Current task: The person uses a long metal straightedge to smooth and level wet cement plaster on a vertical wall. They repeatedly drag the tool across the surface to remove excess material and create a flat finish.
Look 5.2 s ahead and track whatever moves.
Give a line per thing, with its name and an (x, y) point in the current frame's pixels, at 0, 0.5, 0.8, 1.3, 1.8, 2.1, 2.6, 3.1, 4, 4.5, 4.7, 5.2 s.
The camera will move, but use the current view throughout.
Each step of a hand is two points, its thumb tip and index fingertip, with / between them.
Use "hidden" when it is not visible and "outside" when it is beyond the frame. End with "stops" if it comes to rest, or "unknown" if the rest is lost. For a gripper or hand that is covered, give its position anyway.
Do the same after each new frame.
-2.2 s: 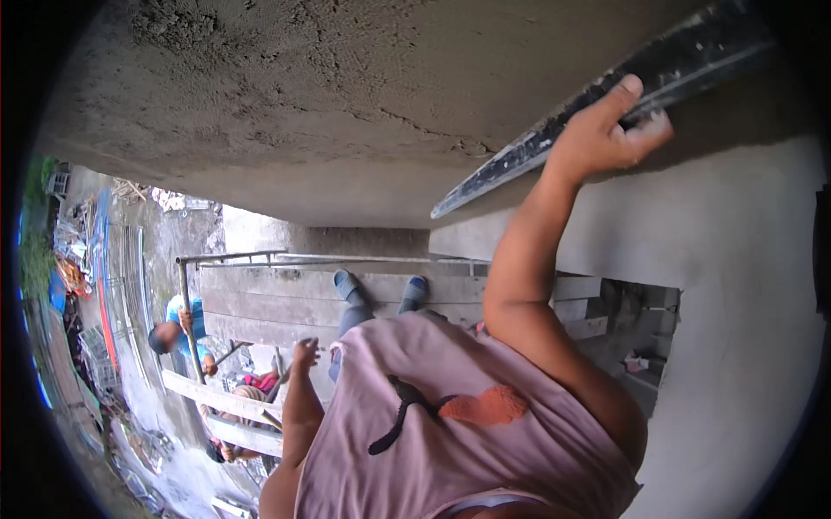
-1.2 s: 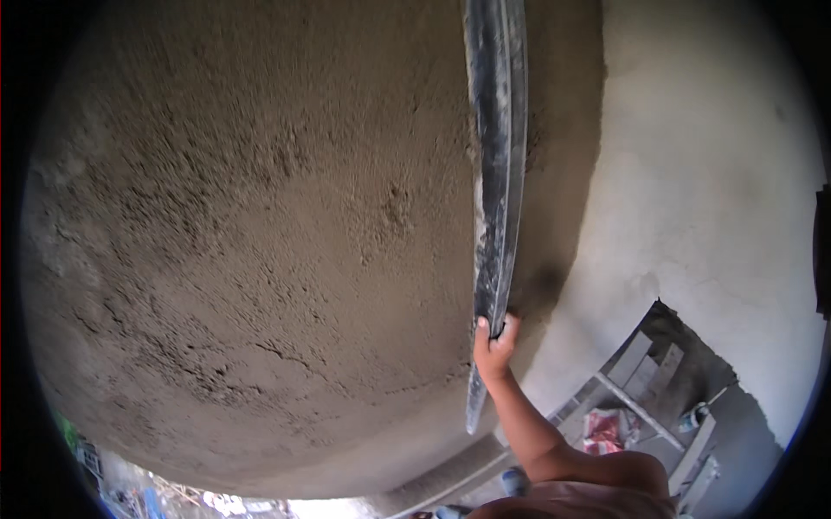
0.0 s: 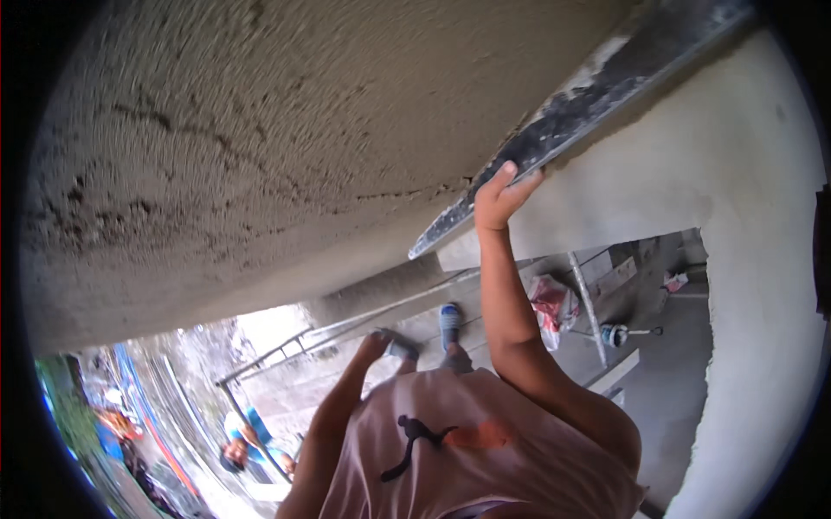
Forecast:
long metal straightedge: (558, 130) (449, 147) (543, 133) (637, 11) (565, 3) outside outside (579, 111) (494, 202) (560, 193) (580, 115) (708, 81)
left hand: (392, 337)/(391, 335) (464, 198)/(486, 189) (449, 211)/(462, 207) (464, 188)/(479, 178) (455, 199)/(468, 192) (472, 173)/(490, 167) (453, 182)/(461, 181) (453, 203)/(464, 199) (444, 209)/(452, 205) (496, 167)/(510, 161) (462, 193)/(471, 183) (497, 159)/(512, 154)
right hand: (507, 164)/(531, 160) (613, 65)/(646, 82) (504, 164)/(539, 158) (557, 66)/(600, 63) (494, 135)/(526, 128) (592, 35)/(629, 40) (516, 88)/(560, 79) (519, 133)/(552, 124) (497, 143)/(539, 121) (612, 32)/(651, 34) (523, 121)/(558, 106) outside

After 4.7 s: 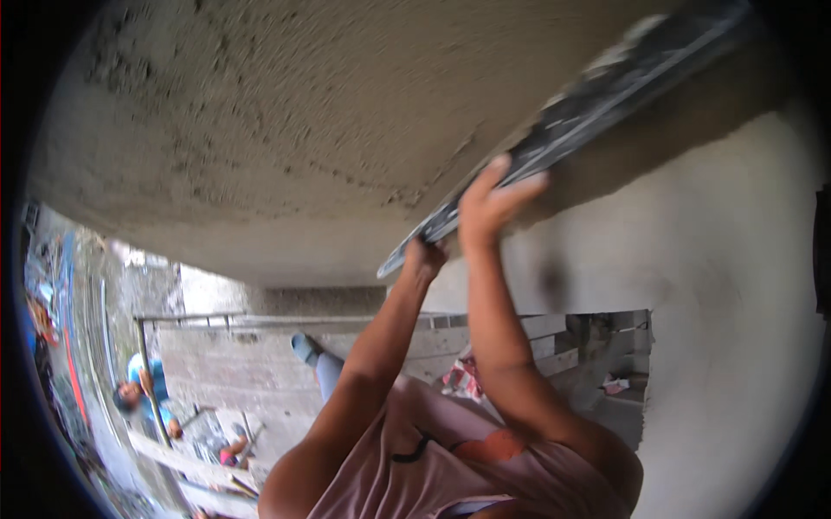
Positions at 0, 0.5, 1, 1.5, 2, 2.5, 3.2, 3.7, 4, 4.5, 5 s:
long metal straightedge: (545, 143) (703, 127) (753, 394) hidden (677, 493) (709, 388) (652, 418) stops
left hand: (425, 225)/(437, 219) (466, 198)/(482, 198) (274, 330)/(284, 325) (232, 369)/(230, 368) (264, 342)/(254, 328) (258, 376)/(246, 367) (252, 402)/(240, 394) (252, 419)/(242, 410) (253, 401)/(243, 391) (240, 409)/(232, 401) (409, 374)/(417, 346)
right hand: (499, 158)/(539, 157) (611, 42)/(639, 52) unknown

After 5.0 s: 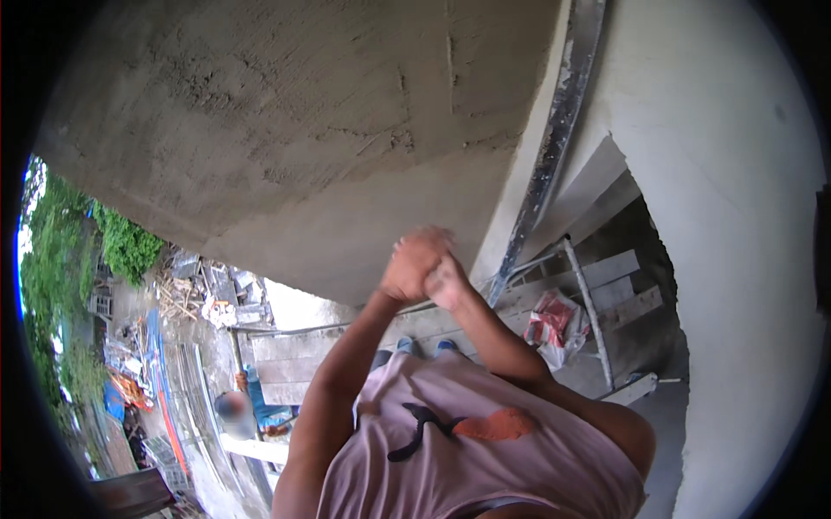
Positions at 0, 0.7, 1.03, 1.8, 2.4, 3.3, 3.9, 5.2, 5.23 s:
long metal straightedge: (552, 156) (552, 156) (552, 156) (481, 124) (151, 201) (206, 241) (236, 171) (71, 162) (68, 160)
left hand: (443, 267)/(444, 240) (285, 270)/(313, 258) (288, 311)/(312, 299) (332, 306)/(351, 302) (352, 305)/(370, 305) (239, 300)/(244, 290) (220, 282)/(226, 270) (99, 212)/(106, 206) (92, 205)/(100, 201)
right hand: (445, 243)/(412, 243) (484, 234)/(489, 219) (577, 131)/(603, 117) (499, 137)/(518, 132) (259, 146)/(279, 129) (225, 176)/(241, 155) (213, 167)/(236, 140) unknown

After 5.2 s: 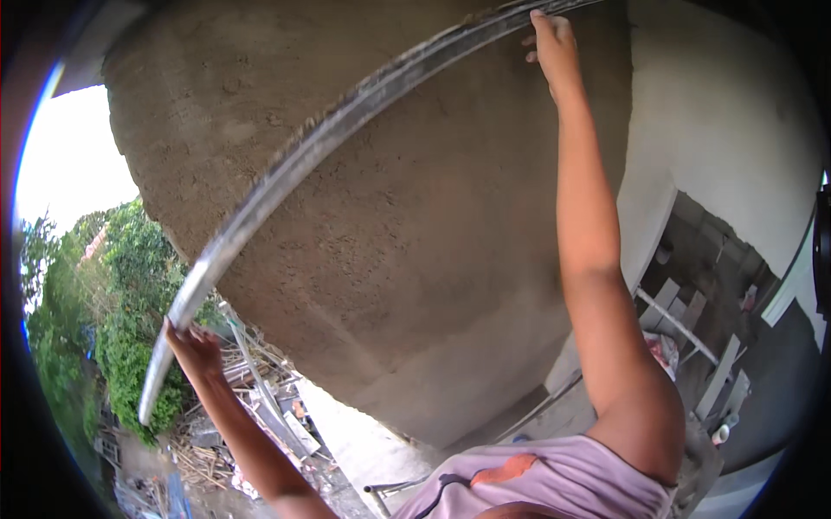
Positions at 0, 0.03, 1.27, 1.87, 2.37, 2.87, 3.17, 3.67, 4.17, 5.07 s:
long metal straightedge: (331, 130) (320, 122) (244, 6) (209, 27) (182, 46) outside outside (284, 57) (379, 92) (417, 176)
left hand: (172, 329)/(186, 325) (161, 316)/(175, 313) (99, 153)/(86, 135) (101, 144)/(96, 136) (86, 169)/(80, 154) (103, 113)/(100, 88) (102, 132)/(92, 111) (137, 221)/(123, 201) (205, 292)/(191, 272) (279, 353)/(265, 335)
right hand: (535, 17)/(543, 27) (535, 11)/(549, 18) outside unknown

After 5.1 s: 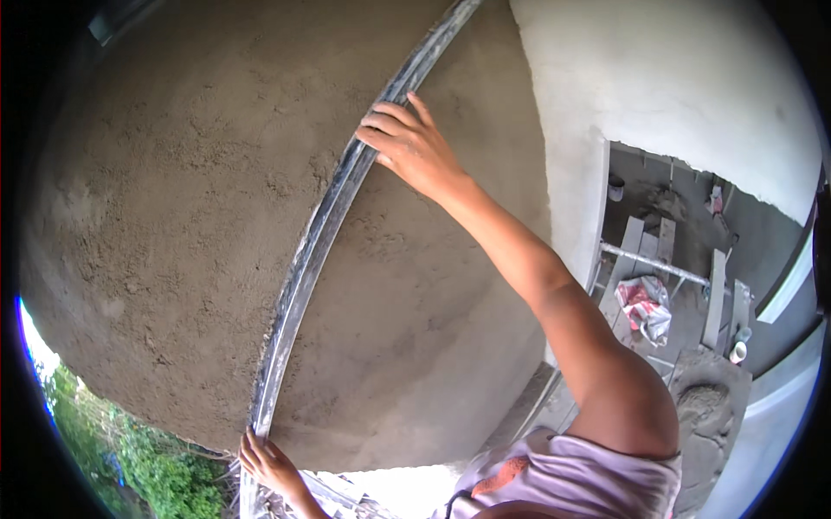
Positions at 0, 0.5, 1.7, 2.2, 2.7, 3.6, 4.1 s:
long metal straightedge: (325, 227) (347, 246) (262, 308) (324, 330) (363, 338) (321, 312) (366, 338)
left hand: (265, 441)/(246, 429) (292, 439)/(277, 428) (245, 404)/(228, 388) (310, 423)/(294, 412) (340, 439)/(326, 429) (309, 403)/(294, 388) (356, 428)/(342, 418)
right hand: (378, 154)/(362, 133) (398, 183)/(382, 160) (395, 85)/(371, 68) (423, 139)/(396, 121) (431, 210)/(405, 196) (419, 85)/(389, 73) (431, 172)/(401, 160)

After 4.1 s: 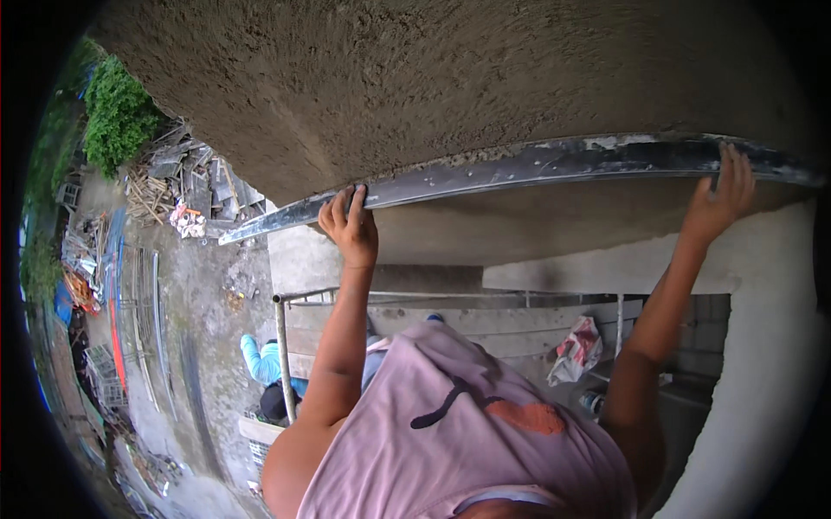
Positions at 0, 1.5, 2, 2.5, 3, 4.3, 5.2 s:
long metal straightedge: (506, 169) (589, 166) (550, 179) (560, 175) (555, 136) (585, 159) (557, 180)
left hand: (361, 207)/(362, 188) (419, 195)/(422, 175) (391, 214)/(394, 194) (374, 213)/(353, 204) (363, 184)/(376, 187) (380, 196)/(393, 206) (341, 206)/(357, 215)
right hand: (715, 174)/(724, 143) (761, 183)/(773, 158) (691, 188)/(697, 167) (654, 183)/(660, 168) (668, 197)/(682, 197) (679, 169)/(676, 182) (600, 191)/(600, 202)

